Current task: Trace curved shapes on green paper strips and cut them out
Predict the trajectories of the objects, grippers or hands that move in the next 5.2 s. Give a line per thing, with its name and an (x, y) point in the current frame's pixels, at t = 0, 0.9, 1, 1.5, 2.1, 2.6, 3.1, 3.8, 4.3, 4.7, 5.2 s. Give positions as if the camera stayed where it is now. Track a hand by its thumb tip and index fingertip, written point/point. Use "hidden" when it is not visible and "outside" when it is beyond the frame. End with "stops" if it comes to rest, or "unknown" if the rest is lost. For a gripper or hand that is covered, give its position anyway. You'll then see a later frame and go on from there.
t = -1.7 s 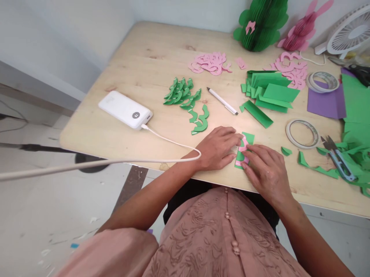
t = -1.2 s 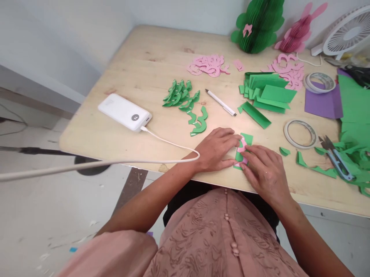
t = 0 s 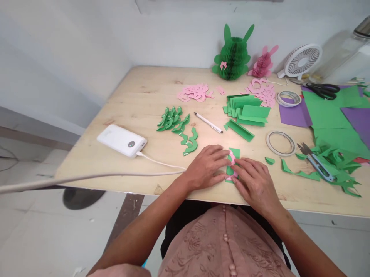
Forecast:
white pen: (209, 123) (209, 123) (209, 123) (209, 123) (209, 123) (209, 123) (209, 123) (209, 123) (208, 123) (229, 122) (289, 149)
right hand: (235, 177)/(229, 167) (234, 177)/(229, 168) (234, 177)/(229, 168) (235, 177)/(230, 168) (234, 177)/(230, 167) (289, 169)/(288, 160) (311, 162)/(313, 160) (247, 141)/(243, 138) (206, 121)/(208, 119) (225, 114)/(220, 106) (272, 144)/(269, 143)

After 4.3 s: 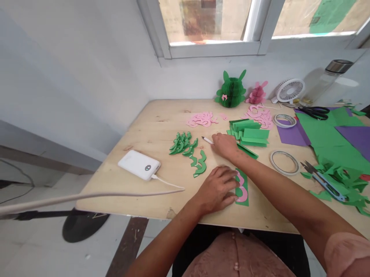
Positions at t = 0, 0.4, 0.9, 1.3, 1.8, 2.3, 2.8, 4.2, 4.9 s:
white pen: (214, 145) (233, 144) (289, 167) (264, 165) (264, 159) (259, 161) (259, 161) (258, 173) (258, 173)
right hand: (213, 143)/(214, 142) (229, 139)/(224, 132) (274, 164)/(271, 162) (252, 160)/(246, 161) (244, 163)/(245, 164) (241, 165)/(241, 168) (239, 165)/(241, 168) (239, 168)/(236, 165) (240, 168)/(236, 165)

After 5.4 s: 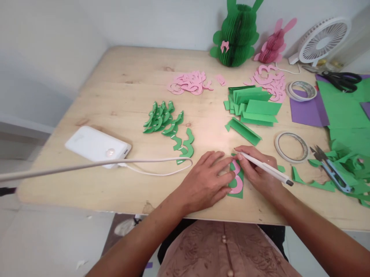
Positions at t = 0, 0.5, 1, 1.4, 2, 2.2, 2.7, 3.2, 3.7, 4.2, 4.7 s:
white pen: (264, 167) (268, 162) (267, 157) stops
right hand: (239, 157)/(234, 153) (239, 156)/(236, 156) (239, 155)/(240, 158) (239, 154)/(239, 158) (238, 154)/(238, 158) (238, 154)/(239, 158) (239, 154)/(240, 159) stops

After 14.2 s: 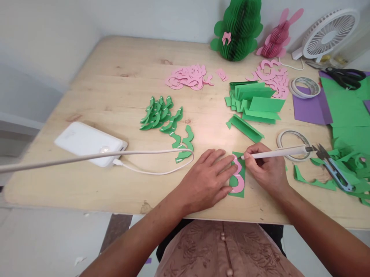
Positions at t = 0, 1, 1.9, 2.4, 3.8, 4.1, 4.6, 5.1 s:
white pen: (275, 153) (275, 154) (276, 154) (281, 149) (276, 151) (280, 153) (282, 159) (278, 159)
left hand: (231, 187)/(239, 169) (231, 187)/(239, 169) (232, 187)/(239, 169) (231, 188)/(240, 171) (232, 190)/(241, 177) (232, 190)/(240, 176) (231, 187)/(240, 173) (230, 187)/(240, 172)
right hand: (246, 154)/(248, 161) (246, 156)/(248, 162) (247, 156)/(248, 162) (251, 152)/(251, 156) (250, 151)/(249, 156) (251, 154)/(249, 153) (250, 159)/(251, 163) (247, 159)/(249, 164)

